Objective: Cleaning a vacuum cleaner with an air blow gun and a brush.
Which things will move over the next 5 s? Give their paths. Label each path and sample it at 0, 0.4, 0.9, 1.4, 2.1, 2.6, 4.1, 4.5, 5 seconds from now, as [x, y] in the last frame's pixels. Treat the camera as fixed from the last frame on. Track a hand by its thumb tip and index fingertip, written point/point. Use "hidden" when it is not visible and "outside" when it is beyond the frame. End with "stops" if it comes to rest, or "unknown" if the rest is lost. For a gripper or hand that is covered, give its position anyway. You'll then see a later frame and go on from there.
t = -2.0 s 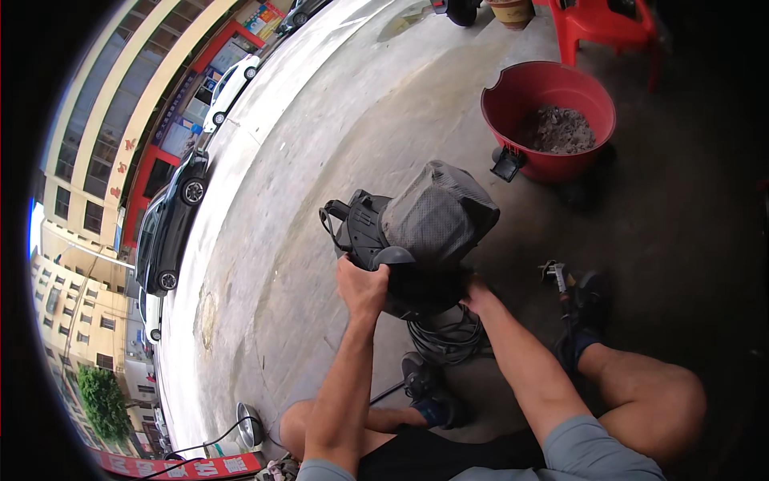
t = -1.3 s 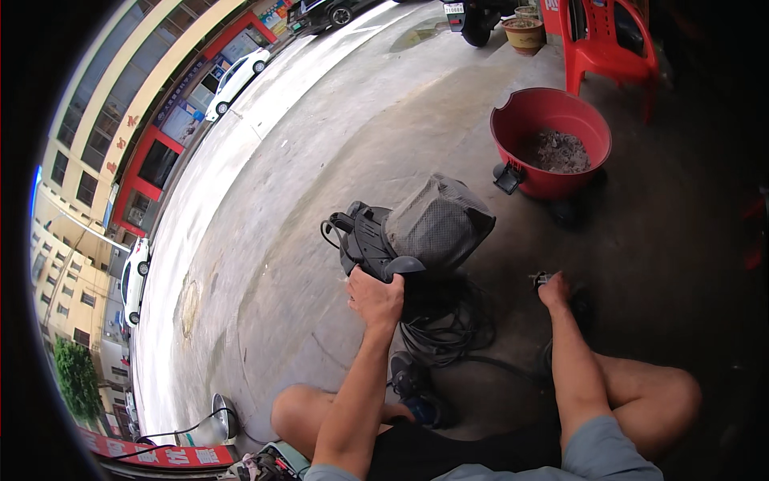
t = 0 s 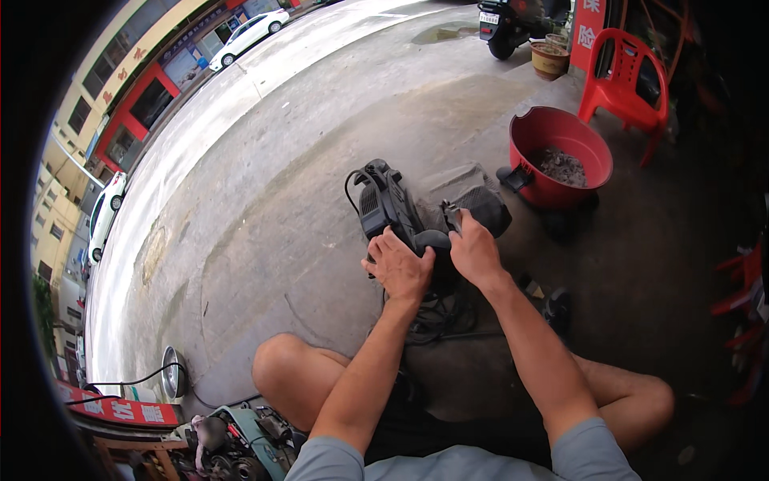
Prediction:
metal air blow gun: [454, 218] [437, 206] [426, 187] [422, 198] [481, 232] [506, 218] [484, 254] [538, 257] [517, 252]
right hand: [447, 243]/[450, 225] [443, 219]/[446, 206] [437, 205]/[438, 194] [434, 207]/[437, 195] [478, 238]/[479, 226] [490, 228]/[493, 216] [468, 267]/[465, 261] [503, 265]/[504, 255] [479, 263]/[478, 253]

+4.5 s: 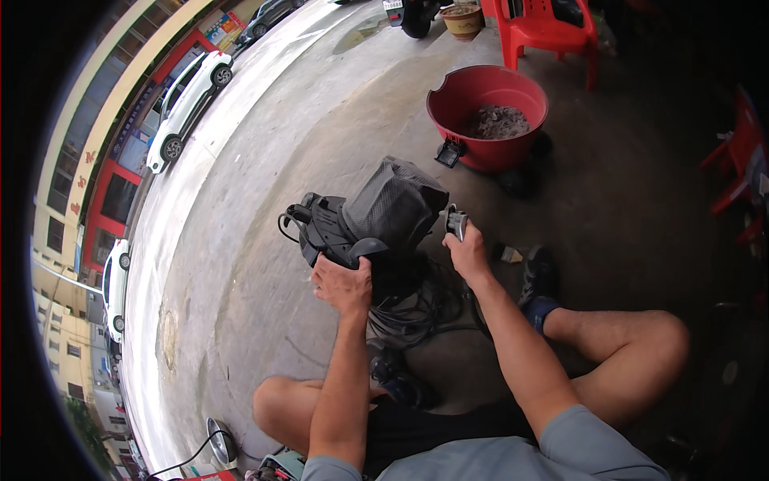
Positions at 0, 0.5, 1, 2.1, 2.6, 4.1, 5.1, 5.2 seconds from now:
black vacuum motor head with grey filter bag: [367, 226] [363, 228] [364, 227] [370, 226] [371, 225] [379, 225] [372, 229] [385, 222]
metal air blow gun: [457, 224] [429, 227] [438, 226] [405, 231] [428, 228] [467, 206] [433, 181] [480, 169]
right hand: [443, 242]/[442, 233] [417, 249]/[415, 240] [427, 241]/[425, 233] [408, 233]/[411, 229] [420, 242]/[421, 237] [453, 219]/[451, 214] [442, 189]/[441, 183] [468, 181]/[470, 174]

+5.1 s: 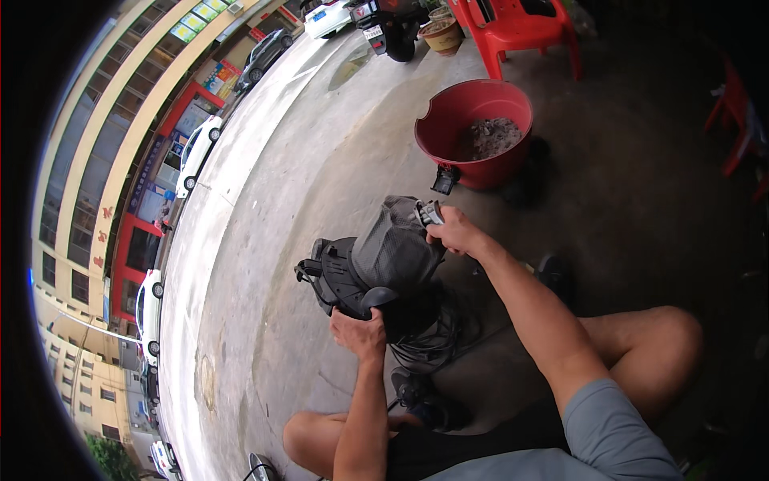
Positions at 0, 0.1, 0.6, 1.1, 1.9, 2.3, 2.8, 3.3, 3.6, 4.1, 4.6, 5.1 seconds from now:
metal air blow gun: [430, 214] [476, 194] [440, 196] [458, 194] [395, 262] [389, 255] [375, 263] [390, 230] [375, 251] [366, 235] [359, 246] [405, 307]
left hand: [373, 307]/[335, 305] [380, 303]/[341, 300] [372, 307]/[335, 306] [374, 303]/[337, 304] [382, 300]/[344, 300] [384, 302]/[343, 300] [386, 304]/[345, 301] [389, 304]/[347, 299] [388, 304]/[346, 299] [388, 304]/[345, 299] [386, 304]/[344, 299] [382, 300]/[341, 296]
right hand: [439, 221]/[438, 214] [465, 209]/[467, 200] [442, 204]/[445, 194] [451, 208]/[450, 205] [393, 283]/[394, 266] [393, 268]/[395, 249] [381, 267]/[381, 253] [395, 246]/[395, 228] [380, 254]/[381, 237] [377, 249]/[376, 235] [362, 265]/[363, 256] [414, 308]/[411, 297]

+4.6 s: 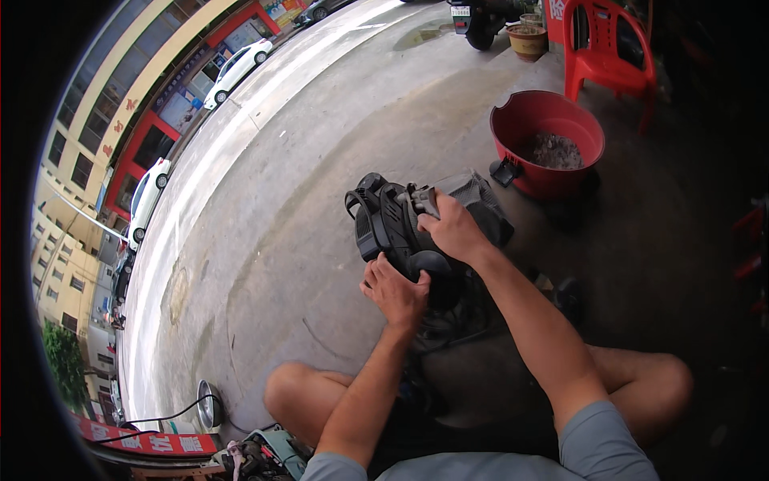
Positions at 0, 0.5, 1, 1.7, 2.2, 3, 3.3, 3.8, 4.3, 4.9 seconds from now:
metal air blow gun: [425, 202] [454, 281] [452, 284] [451, 227] [508, 235] [485, 259] [451, 240] [532, 204] [540, 233] [494, 284]
left hand: [422, 272]/[381, 254] [419, 267]/[377, 250] [418, 267]/[377, 250] [421, 270]/[380, 251] [419, 268]/[378, 250] [419, 266]/[377, 249] [421, 269]/[380, 251] [421, 268]/[381, 250] [420, 266]/[379, 249] [415, 258]/[375, 244]
right hand: [423, 222]/[425, 214] [463, 284]/[461, 272] [453, 291]/[453, 278] [445, 250]/[445, 236] [500, 248]/[500, 236] [474, 274]/[474, 262] [449, 254]/[455, 241] [509, 220]/[511, 212] [523, 246]/[522, 236] [489, 301]/[489, 289]

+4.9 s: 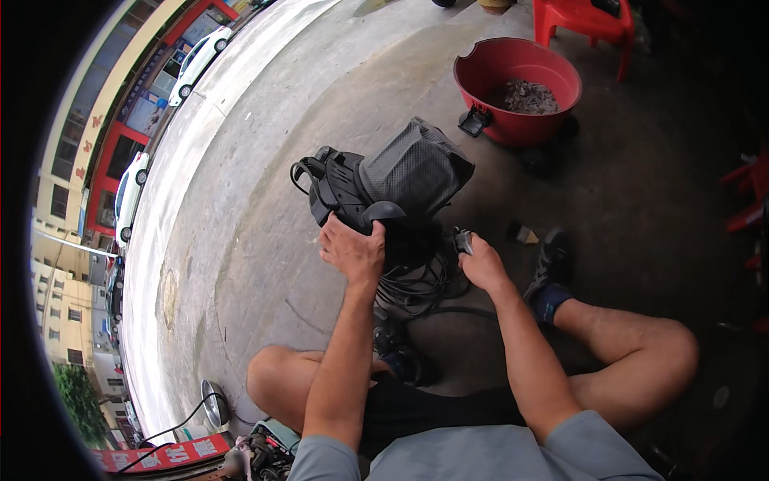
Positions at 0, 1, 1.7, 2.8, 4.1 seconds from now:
black vacuum motor head with grey filter bag: [379, 185] [376, 187] [370, 186] [391, 195] [382, 218]
metal air blow gun: [463, 242] [460, 219] [494, 242] stops
left hand: [374, 222]/[330, 214] [379, 229]/[334, 217] [388, 235]/[340, 221] [310, 216]/[302, 211] [325, 228]/[314, 241]
right hand: [460, 260]/[459, 247] [457, 235]/[451, 223] [367, 197]/[364, 186] [335, 198]/[330, 173] [420, 274]/[411, 274]

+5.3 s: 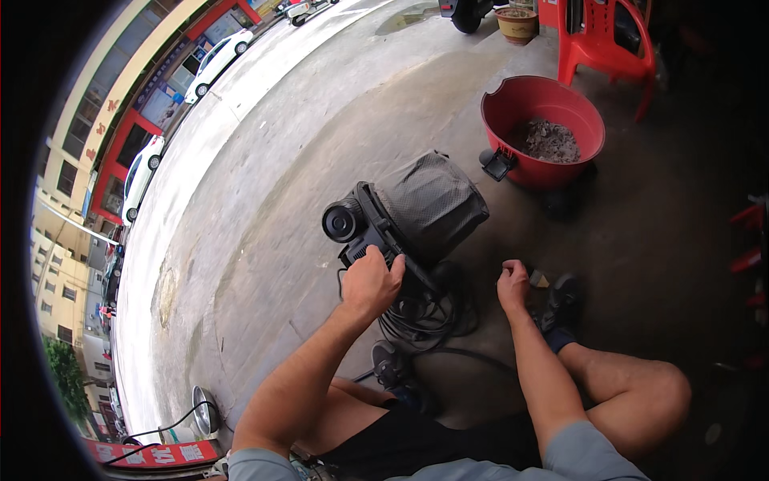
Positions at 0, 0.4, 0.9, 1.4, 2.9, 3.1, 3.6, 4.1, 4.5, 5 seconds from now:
metal air blow gun: [509, 272] [505, 287] [495, 203] [469, 187] [398, 209] [390, 205] [387, 189] [416, 209] [424, 238] [439, 240]
right hand: [504, 271]/[507, 264] [508, 289]/[511, 288] [484, 218]/[479, 206] [463, 193]/[470, 175] [406, 216]/[410, 196] [402, 210]/[405, 192] [399, 199]/[401, 185] [423, 219]/[428, 199] [432, 241]/[435, 221] [437, 252]/[439, 231]

